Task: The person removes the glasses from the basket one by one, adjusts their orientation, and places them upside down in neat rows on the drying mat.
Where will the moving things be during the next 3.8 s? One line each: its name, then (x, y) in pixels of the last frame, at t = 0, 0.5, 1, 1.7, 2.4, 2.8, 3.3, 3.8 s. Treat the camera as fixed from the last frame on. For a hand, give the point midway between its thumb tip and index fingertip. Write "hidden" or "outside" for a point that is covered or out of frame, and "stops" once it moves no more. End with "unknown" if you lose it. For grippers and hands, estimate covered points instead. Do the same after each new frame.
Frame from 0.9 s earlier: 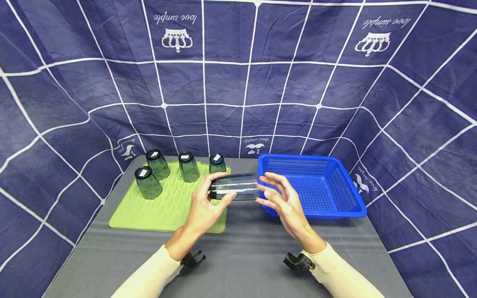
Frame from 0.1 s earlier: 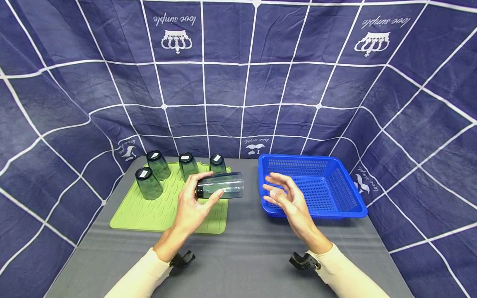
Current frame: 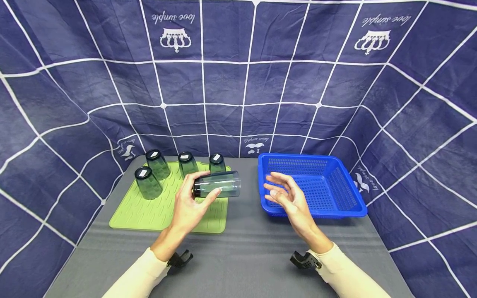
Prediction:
dark tinted drinking glass: (217, 185) (210, 185) (204, 185) (193, 186) (186, 186) (183, 187) stops
left hand: (210, 183) (203, 182) (197, 182) (185, 181) (178, 180) stops
right hand: (270, 184) (274, 185) (274, 185) (277, 187) (284, 188) (285, 188) (288, 191) (292, 194)

